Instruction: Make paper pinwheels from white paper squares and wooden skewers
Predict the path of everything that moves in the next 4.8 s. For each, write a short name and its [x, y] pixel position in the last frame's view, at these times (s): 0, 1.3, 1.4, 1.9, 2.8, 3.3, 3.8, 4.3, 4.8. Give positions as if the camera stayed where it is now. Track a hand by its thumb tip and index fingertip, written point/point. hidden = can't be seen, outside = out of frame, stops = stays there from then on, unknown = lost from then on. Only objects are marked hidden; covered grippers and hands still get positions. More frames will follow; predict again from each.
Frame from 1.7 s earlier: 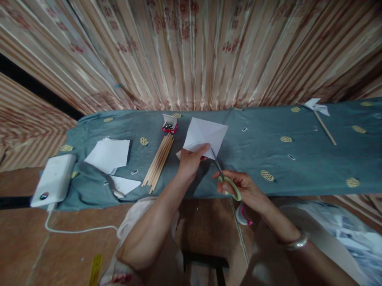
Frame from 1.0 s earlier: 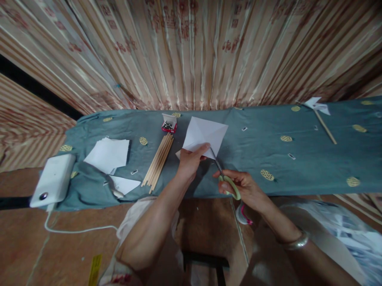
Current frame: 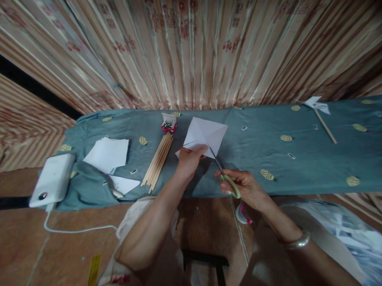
creased white paper square: [205, 137] [210, 141] [210, 141] [211, 141] [211, 140] [209, 141] [199, 134] [224, 158] [229, 165]
green-handled scissors: [223, 174] [224, 173] [224, 173] [223, 172] [223, 171] [222, 174] [229, 178] [255, 151] [252, 148]
left hand: [209, 146]/[206, 145] [213, 150]/[209, 151] [214, 150]/[209, 151] [214, 151]/[210, 152] [214, 151]/[209, 152] [212, 145]/[208, 146] [203, 138]/[197, 132] [225, 163]/[221, 156] [228, 168]/[224, 166]
right hand: [218, 184]/[216, 179] [219, 181]/[216, 178] [218, 180]/[215, 178] [218, 180]/[216, 177] [218, 180]/[217, 178] [216, 183]/[214, 179] [226, 189]/[222, 185] [244, 157]/[243, 153] [238, 156]/[241, 151]

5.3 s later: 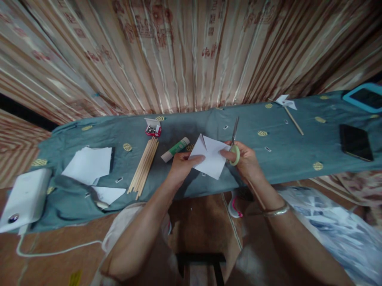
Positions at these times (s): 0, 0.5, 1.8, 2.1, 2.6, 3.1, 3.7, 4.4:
creased white paper square: [209, 156] [192, 142] [193, 142] [193, 142] [192, 142] [195, 144] stops
green-handled scissors: [233, 144] [221, 164] [214, 173] stops
left hand: [206, 158]/[203, 159] [191, 144]/[188, 144] [190, 145]/[188, 145] [190, 145]/[188, 145] [190, 144]/[187, 145] [192, 146]/[190, 147] stops
right hand: [219, 152]/[224, 147] [223, 170]/[213, 169] [216, 183]/[207, 179] [215, 183]/[207, 180] [213, 184]/[208, 179] [211, 184]/[207, 178] [211, 185]/[208, 178] [208, 183]/[207, 176]

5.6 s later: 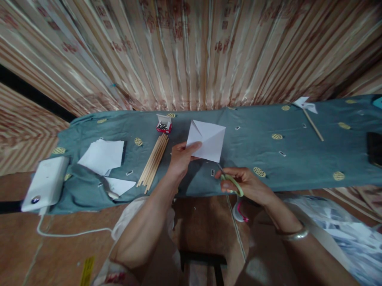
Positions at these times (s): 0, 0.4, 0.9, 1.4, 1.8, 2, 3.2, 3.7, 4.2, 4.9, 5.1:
creased white paper square: [206, 141] [204, 141] [220, 158] [221, 155] [227, 152] [228, 150] [202, 139] [198, 131] [184, 125] [195, 133] [195, 133]
green-handled scissors: [225, 175] [240, 162] [248, 145] [251, 141] [258, 139] [261, 139] [229, 142] [220, 140] [211, 157] [212, 170] [212, 170]
left hand: [203, 143]/[200, 144] [202, 144]/[200, 143] [217, 159]/[214, 159] [214, 156]/[212, 158] [212, 152]/[209, 154] [210, 149]/[207, 152] [210, 149]/[206, 148] [205, 144]/[200, 142] [190, 135]/[186, 133] [199, 142]/[196, 141] [199, 142]/[197, 141]
right hand: [220, 186]/[217, 180] [235, 170]/[231, 168] [233, 152]/[236, 146] [235, 149]/[239, 143] [242, 147]/[245, 140] [244, 145]/[248, 140] [213, 147]/[221, 142] [206, 143]/[211, 142] [203, 163]/[202, 161] [207, 178]/[204, 176] [207, 178]/[204, 176]

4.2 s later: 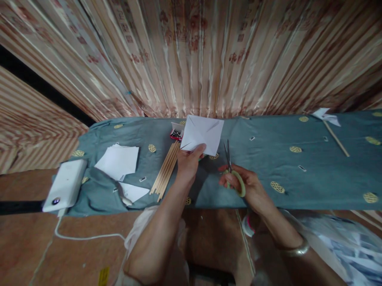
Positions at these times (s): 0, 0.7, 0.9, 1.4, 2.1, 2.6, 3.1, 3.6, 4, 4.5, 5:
creased white paper square: [202, 135] [213, 144] [213, 144] [213, 145] [213, 145] [214, 145] [216, 146] [217, 147] stops
green-handled scissors: [230, 170] [231, 183] [231, 183] [231, 184] [231, 183] [231, 182] [231, 182] stops
left hand: [208, 145]/[203, 143] [218, 153]/[214, 151] [217, 153]/[214, 151] [217, 154]/[214, 152] [218, 154]/[214, 152] [219, 154]/[215, 152] [220, 156]/[216, 154] [220, 157]/[217, 155] stops
right hand: [222, 176]/[219, 173] [226, 192]/[221, 189] [226, 193]/[220, 188] [226, 193]/[221, 189] [225, 193]/[221, 188] [225, 193]/[222, 188] [225, 192]/[222, 187] [225, 191]/[221, 187] stops

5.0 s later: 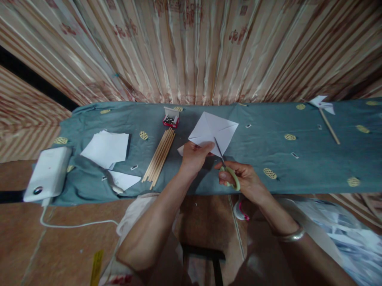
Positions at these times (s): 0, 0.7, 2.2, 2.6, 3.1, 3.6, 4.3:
creased white paper square: [213, 133] [212, 134] [208, 130] [221, 143] [224, 156] [220, 158] [220, 158]
green-handled scissors: [225, 165] [225, 165] [228, 173] [253, 162] [260, 156] stops
left hand: [216, 144]/[212, 143] [216, 144]/[212, 144] [213, 141]/[209, 138] [219, 153]/[218, 152] [218, 163]/[220, 158] [202, 151]/[201, 158] [190, 148]/[190, 140]
right hand: [217, 174]/[215, 170] [218, 174]/[215, 171] [220, 184]/[220, 178] [250, 167]/[255, 162] [258, 162]/[266, 157] [260, 159]/[264, 157] [259, 156]/[267, 156]

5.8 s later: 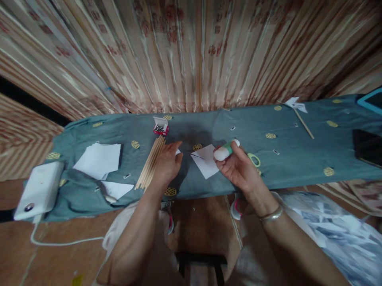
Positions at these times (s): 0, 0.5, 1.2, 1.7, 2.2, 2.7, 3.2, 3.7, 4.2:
green and white glue stick: [227, 150] [229, 149] [229, 145] [224, 145] [219, 146] [216, 147] [214, 147] stops
left hand: [180, 153]/[183, 143] [181, 155]/[186, 143] [214, 179]/[214, 165] [214, 179]/[214, 167] [215, 180]/[215, 167] [216, 180]/[214, 168] [216, 180]/[214, 169] stops
right hand: [230, 141]/[226, 145] [229, 148]/[226, 143] [219, 147]/[221, 148] [211, 156]/[217, 153] [208, 158]/[213, 154] [206, 158]/[212, 154] [205, 158]/[212, 155] [203, 159]/[210, 156] [205, 161]/[211, 157]

